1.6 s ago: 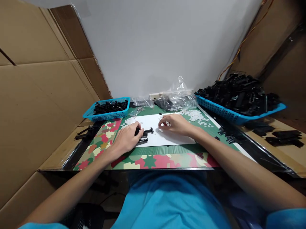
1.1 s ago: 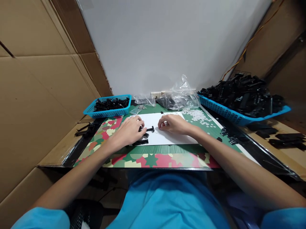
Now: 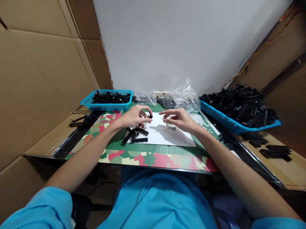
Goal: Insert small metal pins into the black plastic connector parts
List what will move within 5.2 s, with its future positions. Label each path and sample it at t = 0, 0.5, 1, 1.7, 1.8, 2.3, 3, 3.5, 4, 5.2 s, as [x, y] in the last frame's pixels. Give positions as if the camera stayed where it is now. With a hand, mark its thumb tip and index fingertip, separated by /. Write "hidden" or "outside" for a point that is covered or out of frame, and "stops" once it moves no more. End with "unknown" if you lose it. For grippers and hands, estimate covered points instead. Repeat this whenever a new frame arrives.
black plastic connector part: [149, 117] [154, 122] [153, 125] [154, 120] [156, 119] [155, 122] [155, 123] [153, 123] [155, 123] [154, 120]
left hand: [153, 121]/[152, 117] [154, 124]/[155, 119] [155, 131]/[153, 128] [153, 122]/[156, 121] [153, 118]/[157, 117] [154, 114]/[159, 119] [155, 114]/[155, 121] [155, 116]/[157, 121] [155, 115]/[158, 120] [154, 110]/[158, 104]
right hand: [164, 120]/[160, 117] [165, 118]/[165, 119] [161, 121]/[161, 122] [159, 119]/[159, 120] [158, 117]/[158, 119] [155, 115]/[155, 116] [156, 116]/[155, 116] [155, 116]/[154, 116] [156, 115]/[155, 116] [155, 113]/[155, 113]

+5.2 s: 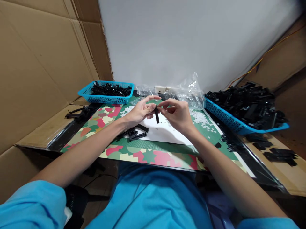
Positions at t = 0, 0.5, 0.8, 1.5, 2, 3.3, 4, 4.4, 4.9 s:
black plastic connector part: [157, 115] [157, 108] [155, 108] [153, 116] [151, 118] [150, 116] [139, 95] [139, 98] [144, 101]
left hand: [158, 104]/[161, 99] [158, 107]/[158, 105] [157, 106]/[157, 105] [149, 119]/[150, 120] [148, 120]/[149, 121] [148, 120]/[145, 121] [139, 95]/[137, 93] [141, 99]/[140, 97] [144, 103]/[143, 101]
right hand: [158, 108]/[158, 108] [160, 112]/[162, 110] [158, 111]/[157, 111] [160, 106]/[156, 111] [152, 103]/[154, 112] [151, 107]/[153, 116] [145, 114]/[145, 114] [148, 113]/[149, 114] [154, 114]/[151, 115]

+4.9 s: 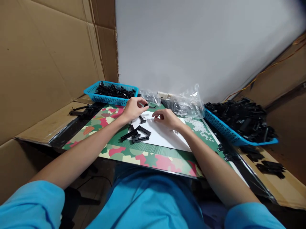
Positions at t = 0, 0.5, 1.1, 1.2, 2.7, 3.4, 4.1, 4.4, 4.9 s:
black plastic connector part: [149, 106] [150, 108] [150, 113] [150, 113] [154, 118] stops
left hand: [149, 107]/[148, 105] [149, 108]/[148, 106] [149, 114]/[150, 112] [149, 115]/[150, 113] [152, 121]/[156, 120] [153, 123]/[157, 122] stops
right hand: [156, 119]/[154, 119] [157, 118]/[153, 121] [158, 116]/[155, 119] [157, 116]/[155, 119] [160, 117]/[159, 116] [163, 118]/[159, 114] [163, 118]/[159, 115] [163, 117]/[158, 115] [160, 114]/[159, 114]

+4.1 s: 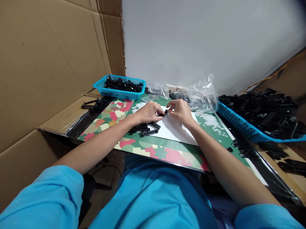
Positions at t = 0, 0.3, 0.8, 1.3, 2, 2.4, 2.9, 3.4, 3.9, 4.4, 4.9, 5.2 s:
black plastic connector part: [164, 114] [164, 113] [164, 114] [164, 113] [164, 113] [165, 113] [166, 113] [165, 111] [169, 101] [229, 98] outside [281, 150]
left hand: [160, 117]/[164, 118] [160, 117]/[164, 118] [160, 117]/[164, 116] [159, 117]/[165, 116] [161, 117]/[164, 117] [161, 117]/[165, 118] [161, 117]/[165, 118] [162, 113]/[165, 112] [162, 103]/[164, 99] [165, 107]/[167, 107] [161, 107]/[164, 108] [160, 110]/[163, 110]
right hand: [172, 111]/[168, 108] [172, 111]/[167, 108] [169, 107]/[167, 108] [174, 97]/[171, 106] [169, 100]/[169, 109] [169, 100]/[170, 109] [170, 100]/[169, 109] [179, 95]/[174, 104] [177, 96]/[174, 100] [231, 107]/[229, 105] outside [288, 153]/[296, 154]

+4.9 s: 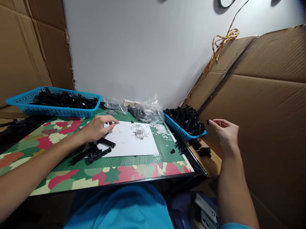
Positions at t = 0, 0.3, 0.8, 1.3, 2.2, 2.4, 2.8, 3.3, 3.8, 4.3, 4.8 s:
black plastic connector part: [208, 122] [197, 143] hidden hidden hidden hidden hidden hidden hidden hidden hidden
black plastic connector part: [108, 142] [108, 142] [108, 142] [108, 137] [117, 117] [118, 118] [119, 122] [119, 124] [121, 125] [122, 122] [122, 120]
left hand: [116, 124]/[119, 124] [115, 126]/[119, 126] [112, 122]/[115, 123] [108, 123]/[111, 123] [114, 117]/[111, 121] [115, 119]/[113, 121] [116, 124]/[114, 125] [117, 125]/[115, 126] [119, 128]/[117, 127] [120, 128]/[117, 126] [121, 127]/[118, 124]
right hand: [209, 124]/[211, 124] [200, 145]/[203, 144] [143, 135]/[144, 137] [115, 139]/[115, 139] [125, 133]/[126, 133] [124, 142]/[123, 142] [126, 140]/[124, 140] [125, 132]/[123, 130] [127, 124]/[127, 123] [129, 120]/[129, 121] [128, 121]/[128, 120]

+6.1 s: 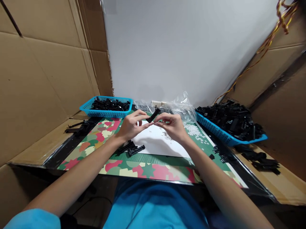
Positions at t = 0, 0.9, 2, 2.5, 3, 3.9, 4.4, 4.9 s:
black plastic connector part: [153, 115] [152, 116] [151, 117] [152, 117] [152, 118] [154, 116] [156, 119] [156, 124]
left hand: [151, 124]/[150, 119] [147, 122]/[149, 120] [148, 123]/[148, 124] [149, 124]/[150, 124] [149, 125]/[149, 125] [152, 125]/[151, 124] [155, 123]/[154, 123] [154, 124]/[154, 126]
right hand: [154, 123]/[155, 124] [156, 121]/[153, 123] [160, 123]/[153, 122] [157, 124]/[154, 125] [158, 124]/[154, 123] [156, 124]/[155, 125] [164, 115]/[162, 108] [157, 129]/[156, 128]

